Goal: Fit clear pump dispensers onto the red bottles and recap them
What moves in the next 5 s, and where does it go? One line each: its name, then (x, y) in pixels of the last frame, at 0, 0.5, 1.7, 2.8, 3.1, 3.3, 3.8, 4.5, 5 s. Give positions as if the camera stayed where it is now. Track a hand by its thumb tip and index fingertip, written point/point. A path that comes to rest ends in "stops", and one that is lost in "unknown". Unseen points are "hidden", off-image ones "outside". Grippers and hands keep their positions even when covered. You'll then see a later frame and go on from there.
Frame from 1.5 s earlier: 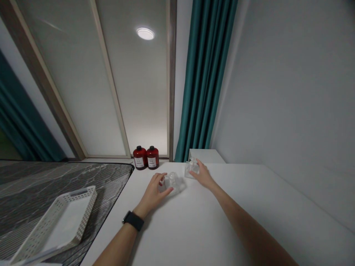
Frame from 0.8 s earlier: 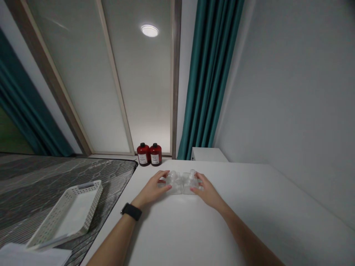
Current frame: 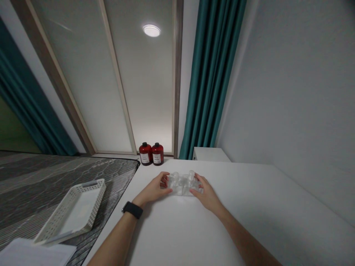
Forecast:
clear faceted dispenser bottle: (175, 185) (170, 181) (144, 170) (143, 170) (144, 170) (144, 170) (143, 171) (141, 167) (141, 167)
clear faceted dispenser bottle: (192, 185) (186, 182) (155, 169) stops
clear and white pump head: (192, 175) (187, 173) (155, 160) stops
left hand: (171, 190)/(171, 177) (167, 185)/(165, 177) (138, 173)/(139, 163) (137, 174)/(138, 166) (138, 174)/(138, 166) (138, 174)/(138, 166) (136, 175)/(136, 165) (147, 167)/(151, 165) (178, 180)/(182, 178)
right hand: (191, 190)/(193, 174) (185, 187)/(189, 171) (154, 170)/(159, 159) (153, 170)/(158, 160) (153, 170)/(158, 160) (153, 170)/(159, 160) (153, 171)/(159, 159) (164, 171)/(169, 158) (191, 181)/(189, 172)

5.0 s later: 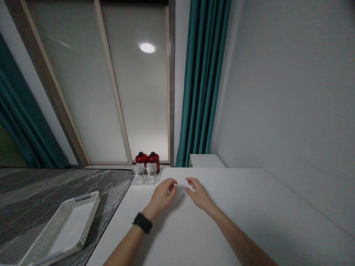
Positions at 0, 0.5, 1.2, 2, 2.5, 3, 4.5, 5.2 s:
left hand: (174, 188)/(178, 185) (178, 201)/(184, 201) stops
right hand: (186, 188)/(185, 180) (191, 197)/(187, 193) (191, 199)/(186, 196) (191, 200)/(186, 197) stops

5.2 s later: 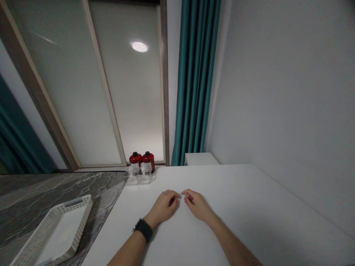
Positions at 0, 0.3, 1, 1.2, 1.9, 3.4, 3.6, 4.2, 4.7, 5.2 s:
clear faceted dispenser bottle: (145, 177) (145, 177) (145, 177) (145, 177) (145, 177) (145, 178) (146, 180) (153, 192) stops
clear and white pump head: (143, 168) (143, 168) (143, 168) (143, 168) (143, 168) (143, 169) (144, 172) (151, 182) stops
left hand: (175, 200)/(180, 199) (176, 200)/(180, 199) (176, 200)/(180, 200) (176, 200)/(180, 200) (176, 201)/(180, 200) (132, 183)/(135, 183) (134, 183)/(136, 180) (154, 196)/(152, 184) (154, 198)/(150, 188) (153, 200)/(150, 189)
right hand: (186, 199)/(181, 197) (185, 198)/(181, 197) (185, 199)/(181, 197) (185, 199)/(181, 197) (185, 199)/(180, 197) (146, 178)/(147, 171) (148, 180)/(149, 174) (162, 187)/(158, 184) (151, 161)/(153, 156) (145, 159)/(145, 157)

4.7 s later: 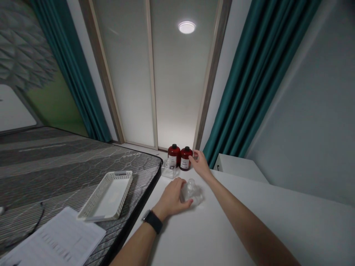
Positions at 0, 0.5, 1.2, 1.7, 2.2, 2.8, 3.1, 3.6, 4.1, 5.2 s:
clear faceted dispenser bottle: (192, 194) (191, 194) (194, 193) (194, 193) (202, 204) (215, 220) (215, 219) (214, 218) (216, 215) (219, 219)
red bottle with black cap: (186, 159) (185, 160) (224, 190) (251, 212) (268, 231) (260, 207) (268, 211) (271, 206) stops
clear and white pump head: (191, 184) (190, 185) (193, 184) (194, 183) (204, 194) (218, 210) (218, 210) (216, 208) (218, 205) (220, 206)
left hand: (190, 201)/(187, 187) (189, 202)/(186, 188) (190, 197)/(188, 185) (189, 195)/(188, 183) (198, 207)/(197, 194) (209, 225)/(211, 207) (208, 223)/(211, 206) (207, 222)/(210, 206) (209, 220)/(210, 204) (216, 210)/(219, 206)
right hand: (189, 157)/(191, 151) (183, 152)/(182, 150) (216, 177)/(214, 171) (230, 193)/(231, 184) (235, 204)/(236, 191) (236, 189)/(235, 176) (246, 196)/(244, 184) (237, 199)/(236, 194) (229, 203)/(229, 187) (213, 226)/(216, 194)

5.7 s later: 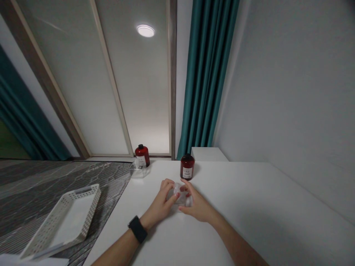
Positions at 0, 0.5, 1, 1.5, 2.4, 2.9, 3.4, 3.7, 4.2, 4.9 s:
clear and white pump head: (177, 188) (177, 188) (182, 186) (185, 186) (186, 188) (186, 188) (187, 187) (187, 187) (187, 188) (198, 181)
left hand: (179, 192)/(180, 192) (179, 192)/(180, 193) (180, 198)/(180, 186) (181, 200)/(180, 185) (182, 203)/(183, 187) stops
right hand: (179, 209)/(180, 180) (180, 210)/(180, 180) (184, 206)/(185, 177) (187, 194)/(187, 176) (186, 195)/(186, 175) (189, 196)/(187, 174) (187, 194)/(191, 171) (185, 193)/(191, 171) (186, 196)/(181, 184) (193, 183)/(191, 176)

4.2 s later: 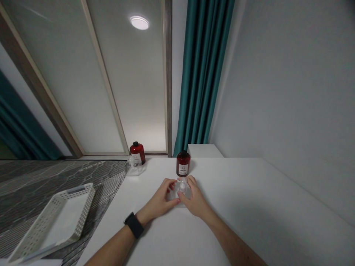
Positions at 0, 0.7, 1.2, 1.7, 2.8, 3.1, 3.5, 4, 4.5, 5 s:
clear and white pump head: (183, 184) (194, 177) (198, 176) (198, 174) (196, 175) (196, 173) (203, 170) (200, 173) (205, 175) (205, 178)
right hand: (182, 192)/(177, 181) (189, 179)/(187, 173) (193, 176)/(192, 173) (194, 173)/(193, 172) (192, 175)/(192, 172) (191, 175)/(191, 170) (198, 170)/(198, 165) (197, 176)/(196, 171) (204, 178)/(205, 173) (210, 180)/(205, 172)

